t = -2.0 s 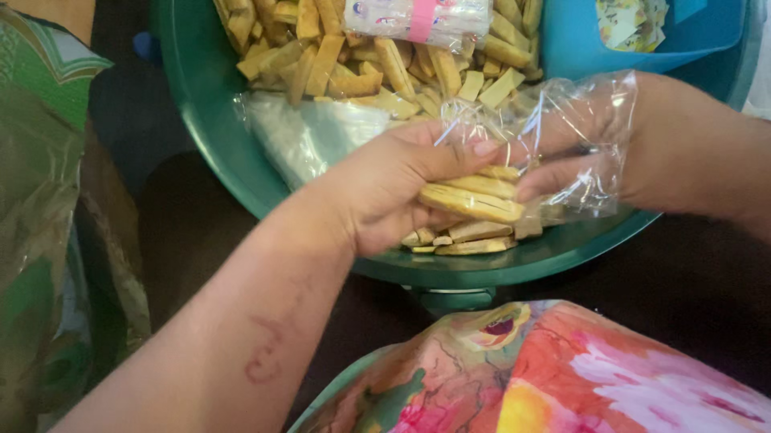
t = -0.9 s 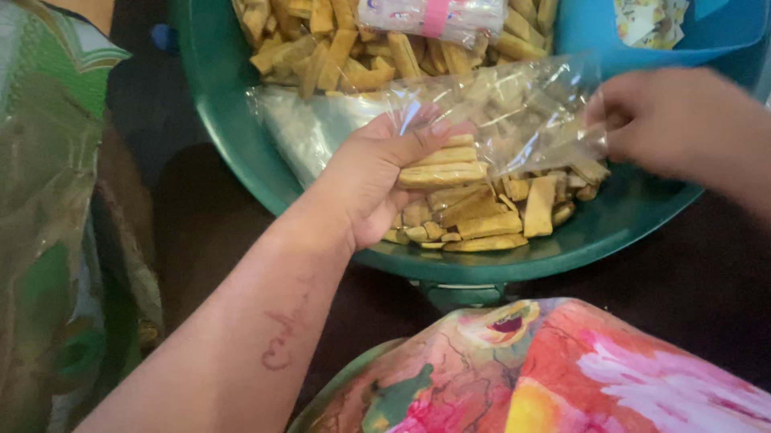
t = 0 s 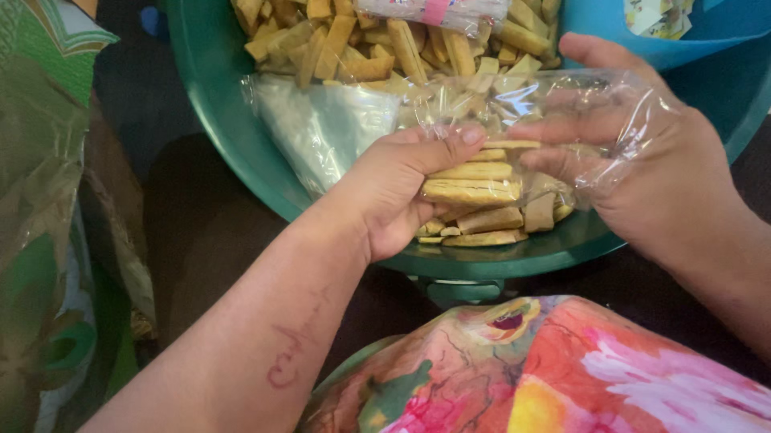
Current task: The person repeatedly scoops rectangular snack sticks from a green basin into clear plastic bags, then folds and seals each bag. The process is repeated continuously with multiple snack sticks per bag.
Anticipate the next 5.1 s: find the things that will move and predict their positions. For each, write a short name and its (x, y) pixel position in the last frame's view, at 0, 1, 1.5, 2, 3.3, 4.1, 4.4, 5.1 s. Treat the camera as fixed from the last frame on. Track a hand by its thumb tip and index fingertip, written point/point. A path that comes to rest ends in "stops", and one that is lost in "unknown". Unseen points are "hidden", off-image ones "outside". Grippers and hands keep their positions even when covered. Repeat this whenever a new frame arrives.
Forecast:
clear plastic bag of snack sticks: (530, 142) (517, 175) (508, 184) (518, 165) (496, 139) (508, 136) (508, 126) (513, 149)
thin yellow snack stick: (508, 144) (481, 180) (483, 189) (477, 173) (456, 150) (467, 152) (464, 145) (460, 159)
yellow rectangular snack stick: hidden hidden (525, 41) (533, 49) (555, 115) (524, 98) (537, 73) (464, 137)
left hand: (470, 135)/(481, 136) (479, 160)/(490, 158) (490, 169)/(491, 155) (471, 156)/(478, 139) (444, 127)/(461, 125) (455, 124)/(476, 130) (452, 117)/(466, 127) (454, 126)/(475, 129)
right hand: (531, 163)/(530, 127) (575, 125)/(557, 102) (546, 125)/(532, 55) (551, 120)/(563, 65) (581, 130)/(580, 111) (579, 108)/(574, 77) (567, 86)/(556, 68) (517, 158)/(497, 132)

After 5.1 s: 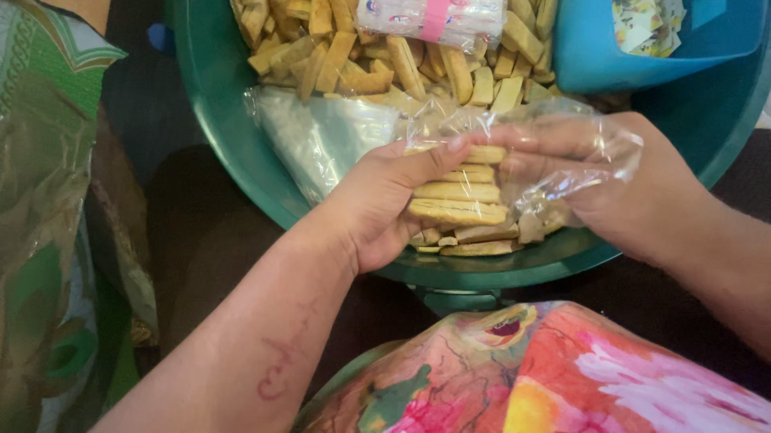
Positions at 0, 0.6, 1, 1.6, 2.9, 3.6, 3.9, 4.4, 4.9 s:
clear plastic bag of snack sticks: (512, 166) (503, 159) (497, 147) (485, 133) (494, 143) (508, 162) (530, 174) (511, 182) (414, 103)
thin yellow snack stick: (460, 174) (457, 170) (446, 165) (433, 152) (442, 161) (461, 171) (481, 186) (466, 188) (368, 119)
yellow rectangular snack stick: (464, 153) (460, 152) (453, 147) (439, 132) (450, 142) (469, 152) (493, 166) (478, 168) (373, 99)
yellow rectangular snack stick: hidden hidden hidden hidden (512, 220) (546, 132) (509, 143) (454, 142) (345, 81)
left hand: (454, 143)/(475, 146) (454, 134)/(463, 134) (440, 131)/(453, 130) (421, 121)/(431, 118) (435, 130)/(447, 128) (457, 131)/(475, 140) (478, 146)/(495, 156) (462, 144)/(478, 149) (366, 78)/(367, 73)
right hand: (517, 174)/(497, 148) (582, 134)/(560, 134) (537, 223)/(530, 186) (589, 159)/(579, 144) (513, 226)/(502, 202) (572, 155)/(560, 118) (541, 167)/(525, 143) (524, 177)/(503, 144) (520, 180)/(499, 167)

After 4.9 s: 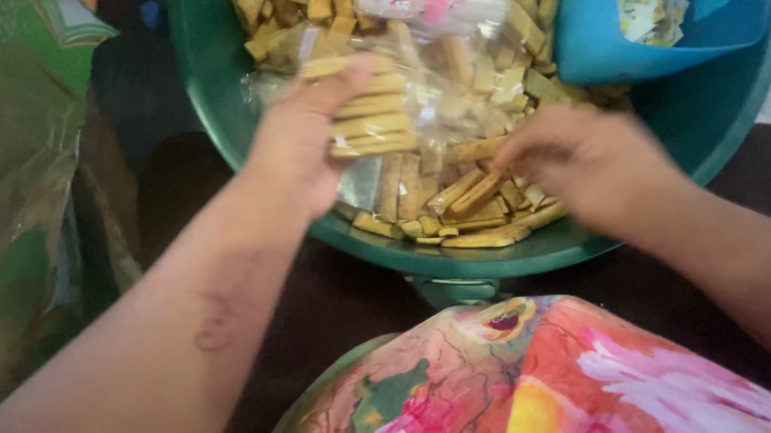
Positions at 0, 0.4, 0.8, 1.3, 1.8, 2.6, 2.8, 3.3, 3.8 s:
clear plastic bag of snack sticks: (416, 90) (439, 144) (450, 138) (510, 142) (517, 143) (514, 149) (510, 153) (511, 156) (498, 154)
thin yellow snack stick: (369, 106) (392, 144) (399, 142) (457, 152) (458, 157) (464, 168) (467, 170) (466, 181) (455, 169)
yellow rectangular snack stick: (373, 85) (399, 126) (406, 123) (468, 131) (468, 136) (475, 149) (479, 151) (478, 161) (465, 151)
yellow rectangular snack stick: (346, 66) (384, 101) (390, 97) (441, 110) (443, 112) (455, 104) (456, 104) (448, 113) (440, 104)
golden rectangular snack stick: hidden hidden hidden (585, 114) (538, 110) (491, 131) (479, 128) (464, 130) (444, 122)
left hand: (367, 62)/(368, 59) (396, 102)/(407, 104) (400, 99)/(412, 100) (452, 106)/(463, 113) (455, 112)/(464, 116) (462, 113)/(473, 112) (468, 127)/(480, 126) (467, 141)/(488, 140) (460, 125)/(472, 124)
right hand: (521, 170)/(500, 157) (480, 246)/(437, 227) (532, 190)/(501, 153) (606, 128)/(612, 91) (561, 139)/(582, 96) (527, 150)/(521, 113) (524, 145)/(532, 127) (520, 141)/(528, 119) (528, 157)/(501, 142)

